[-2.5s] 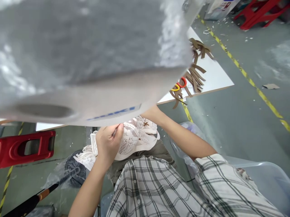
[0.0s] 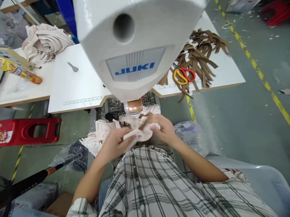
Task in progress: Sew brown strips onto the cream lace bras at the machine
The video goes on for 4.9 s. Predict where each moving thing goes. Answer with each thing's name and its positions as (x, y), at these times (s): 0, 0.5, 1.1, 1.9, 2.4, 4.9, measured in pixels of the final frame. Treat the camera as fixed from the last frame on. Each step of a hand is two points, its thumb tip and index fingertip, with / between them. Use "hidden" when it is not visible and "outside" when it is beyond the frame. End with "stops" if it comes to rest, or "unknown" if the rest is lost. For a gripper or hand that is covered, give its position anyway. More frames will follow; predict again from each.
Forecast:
cream lace bra: (138, 130) (137, 130) (151, 141) (153, 140) (143, 142) (141, 122)
brown fabric strip: hidden hidden hidden (161, 108) (144, 117) hidden
left hand: (133, 134)/(131, 143) (118, 119)/(112, 114) (148, 123)/(144, 130) (150, 129)/(145, 119) (145, 129)/(140, 138) (134, 108)/(138, 106)
right hand: (147, 129)/(145, 124) (150, 134)/(147, 137) (157, 55)/(159, 56) (160, 106)/(156, 109) (146, 118)/(143, 121) unknown

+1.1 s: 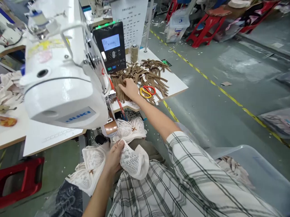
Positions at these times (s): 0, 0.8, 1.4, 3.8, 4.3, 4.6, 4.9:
cream lace bra: (131, 158) (129, 158) (123, 162) (117, 143) (116, 143) (117, 142) (118, 141)
brown fabric strip: hidden (129, 127) (120, 137) hidden hidden hidden hidden
left hand: (125, 141)/(125, 148) (126, 147)/(121, 138) (122, 148)/(121, 159) (108, 132)/(113, 128) stops
right hand: (122, 85)/(124, 85) (128, 125)/(125, 129) (122, 138)/(121, 141) unknown

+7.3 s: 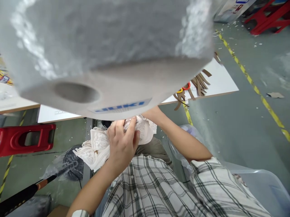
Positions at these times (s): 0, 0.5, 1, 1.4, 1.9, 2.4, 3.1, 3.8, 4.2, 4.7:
cream lace bra: (141, 130) (142, 130) (141, 129) (135, 130) (130, 131) (129, 130) (146, 147) (150, 124) (137, 127) (146, 121)
cream lace bra: (94, 149) (94, 149) (94, 149) (94, 149) (94, 149) (94, 149) (94, 149) (94, 149) (94, 153) (89, 173)
brown fabric strip: hidden hidden hidden hidden hidden (138, 114) (142, 132) (185, 108) hidden hidden
left hand: (137, 131)/(134, 118) (136, 131)/(135, 118) (136, 132)/(135, 119) (127, 128)/(121, 118) (118, 122)/(121, 124) (117, 122)/(118, 122) (139, 156)/(143, 139) (120, 128)/(122, 122) (91, 151)/(88, 153) (108, 163)/(106, 170)

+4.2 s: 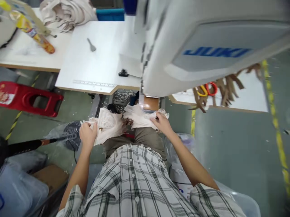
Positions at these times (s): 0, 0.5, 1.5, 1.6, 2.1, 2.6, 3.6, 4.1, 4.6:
cream lace bra: (144, 118) (154, 115) (154, 115) (154, 115) (154, 115) hidden hidden hidden hidden
cream lace bra: (105, 125) (110, 132) hidden hidden hidden hidden hidden hidden hidden
brown fabric strip: hidden hidden hidden hidden (192, 109) (169, 98) hidden hidden hidden
left hand: (99, 124)/(95, 125) (118, 135)/(114, 141) (149, 122)/(149, 117) (153, 124)/(155, 119) (166, 130)/(163, 141) (156, 109)/(162, 103) (154, 105)/(158, 102) (153, 102)/(156, 101) (154, 102)/(157, 101)
right hand: (152, 118)/(154, 112) (123, 147)/(129, 139) (206, 94)/(193, 93) (190, 144)/(184, 145) (235, 86)/(202, 96) (176, 89)/(172, 95) unknown

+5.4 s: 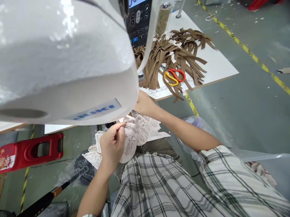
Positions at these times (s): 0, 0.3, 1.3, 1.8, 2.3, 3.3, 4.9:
cream lace bra: (136, 134) (135, 133) (132, 134) (133, 133) (133, 132) (136, 130) (130, 153)
left hand: (121, 128)/(125, 124) (119, 129)/(123, 124) (118, 125)/(121, 121) (118, 124)/(122, 122) (118, 125)/(122, 122) (118, 125)/(121, 120) (126, 152)/(126, 159)

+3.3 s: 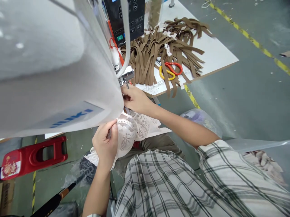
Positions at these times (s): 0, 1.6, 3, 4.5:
cream lace bra: (133, 130) (128, 153) (140, 157) (135, 158)
brown fabric strip: hidden hidden (151, 79) (133, 133)
left hand: (114, 125)/(117, 121) (123, 153)/(125, 160) (135, 142)/(134, 147) (132, 145)/(133, 152)

